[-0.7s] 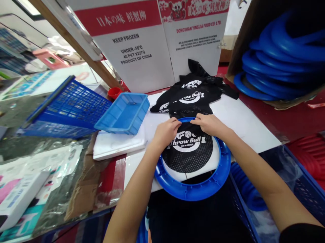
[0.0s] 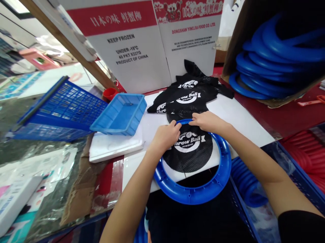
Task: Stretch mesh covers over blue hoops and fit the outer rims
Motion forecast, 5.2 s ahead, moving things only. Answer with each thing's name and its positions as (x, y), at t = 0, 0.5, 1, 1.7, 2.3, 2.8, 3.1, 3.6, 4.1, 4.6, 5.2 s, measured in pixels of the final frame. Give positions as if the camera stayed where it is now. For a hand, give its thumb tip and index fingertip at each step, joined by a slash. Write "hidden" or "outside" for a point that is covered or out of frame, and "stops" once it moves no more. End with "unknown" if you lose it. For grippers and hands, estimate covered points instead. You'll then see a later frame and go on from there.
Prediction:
blue plastic hoop: (192, 162) (191, 167) (192, 167) (189, 150) (187, 150) (186, 152) (185, 152) (185, 151) (185, 150) stops
black Throw Ball mesh cover: (188, 147) (187, 149) (188, 149) (185, 142) (183, 140) (184, 144) (184, 148) (184, 148) (185, 147) stops
left hand: (177, 130)/(178, 129) (182, 127)/(184, 127) (182, 128)/(186, 128) (192, 160)/(194, 162) (192, 158)/(192, 159) (194, 169)/(196, 169) (191, 179)/(196, 181) (190, 180)/(201, 179) (191, 180)/(199, 180) (196, 179)/(205, 178) (203, 182)/(209, 185)
right hand: (195, 120)/(191, 124) (194, 124)/(195, 127) (200, 122)/(190, 125) (196, 144)/(194, 142) (199, 152)/(193, 154) (207, 163)/(205, 166) (209, 169)/(208, 172) (210, 168)/(211, 174) (212, 168)/(210, 173) (218, 165)/(212, 171) (215, 165)/(213, 168)

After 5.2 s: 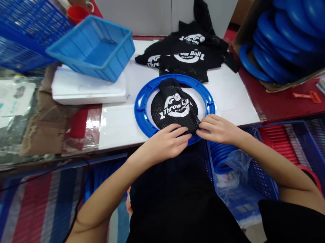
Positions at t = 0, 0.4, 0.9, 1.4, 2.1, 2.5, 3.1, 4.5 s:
blue plastic hoop: (175, 110) (173, 114) (173, 117) (177, 140) (174, 138) stops
black Throw Ball mesh cover: (175, 107) (172, 108) (172, 111) (179, 130) (174, 123) stops
left hand: (185, 142)/(190, 146) (174, 140)/(181, 136) (168, 143)/(170, 136) (182, 123)/(181, 120) (170, 94)/(171, 97) (168, 94)/(170, 94) (165, 95)/(170, 98) (170, 96)/(171, 99)
right hand: (200, 132)/(198, 134) (192, 138)/(188, 136) (194, 115)/(193, 112) (180, 108)/(180, 108) (178, 93)/(177, 96) (177, 93)/(177, 97) (176, 94)/(177, 96) (179, 94)/(179, 97)

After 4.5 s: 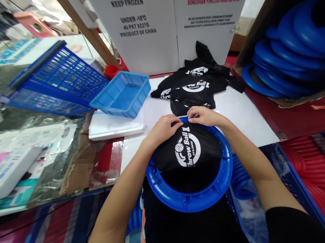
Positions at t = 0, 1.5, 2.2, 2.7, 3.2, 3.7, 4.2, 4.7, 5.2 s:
blue plastic hoop: (189, 164) (188, 171) (191, 139) (191, 154) (191, 160) (194, 160) (194, 157) stops
black Throw Ball mesh cover: (187, 150) (188, 155) (186, 135) (190, 149) (190, 155) (195, 157) (194, 151) stops
left hand: (182, 123)/(182, 126) (187, 130)/(191, 129) (161, 133)/(162, 124) (201, 175)/(196, 158) (200, 139)/(200, 134) (188, 132)/(185, 131) (189, 123)/(188, 121) (186, 118)/(188, 119) (185, 117)/(188, 118)
right hand: (190, 120)/(190, 123) (193, 127)/(193, 128) (202, 107)/(205, 110) (198, 127)/(191, 127) (200, 122)/(197, 124) (198, 129)/(195, 125) (194, 122)/(194, 123) (191, 115)/(192, 118) (192, 115)/(193, 117)

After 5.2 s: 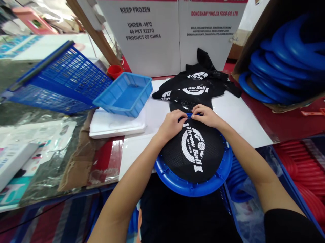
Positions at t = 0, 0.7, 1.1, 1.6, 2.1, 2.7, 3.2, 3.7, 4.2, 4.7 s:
blue plastic hoop: (193, 155) (192, 154) (193, 154) (194, 155) (196, 160) (196, 143) (198, 142) (196, 150) (194, 151) (194, 153)
black Throw Ball mesh cover: (192, 149) (191, 148) (192, 149) (194, 149) (196, 154) (197, 139) (198, 138) (195, 144) (194, 145) (193, 146)
left hand: (185, 118)/(187, 119) (184, 118)/(187, 118) (184, 117)/(186, 120) (183, 119)/(187, 120) (186, 123)/(193, 122) (184, 129)/(181, 126) (184, 126)/(178, 125) (177, 120)/(177, 121) (177, 117)/(176, 117) (177, 118)/(178, 119)
right hand: (191, 117)/(192, 119) (191, 116)/(192, 118) (190, 117)/(191, 118) (191, 118)/(193, 119) (201, 121)/(200, 123) (195, 114)/(198, 114) (191, 123)/(187, 117) (194, 116)/(193, 117) (194, 114)/(194, 116) (197, 116)/(197, 118)

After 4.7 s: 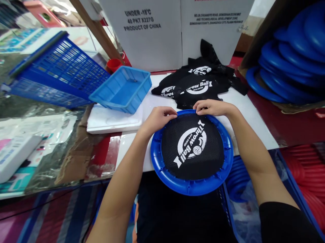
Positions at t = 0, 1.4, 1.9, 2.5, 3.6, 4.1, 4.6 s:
blue plastic hoop: (192, 153) (193, 150) (193, 149) (192, 149) (189, 151) (185, 144) (185, 148)
black Throw Ball mesh cover: (192, 146) (193, 144) (193, 144) (192, 143) (189, 145) (185, 138) (183, 142)
left hand: (176, 116)/(177, 116) (180, 113)/(181, 114) (186, 117)/(188, 117) (184, 111)/(187, 110) (177, 114)/(184, 116) (167, 118)/(165, 118) (182, 125)/(180, 117)
right hand: (197, 114)/(198, 117) (196, 110)/(195, 114) (190, 110)/(190, 113) (190, 111)/(190, 112) (186, 112)/(188, 115) (199, 110)/(200, 110) (192, 116)/(191, 117)

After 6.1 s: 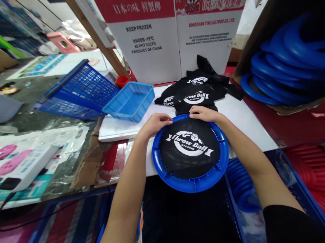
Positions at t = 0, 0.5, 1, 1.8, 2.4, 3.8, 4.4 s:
black Throw Ball mesh cover: (189, 146) (185, 147) stops
left hand: (172, 122)/(173, 123) (179, 121)/(180, 120) (177, 119)/(178, 120) (175, 118)/(176, 118) (175, 118)/(175, 118) (171, 120)/(173, 118) (169, 120)/(176, 121)
right hand: (189, 116)/(190, 118) (187, 116)/(188, 119) (186, 116)/(186, 119) (184, 115)/(184, 118) (184, 115)/(185, 119) (178, 119)/(178, 120) (178, 117)/(177, 118)

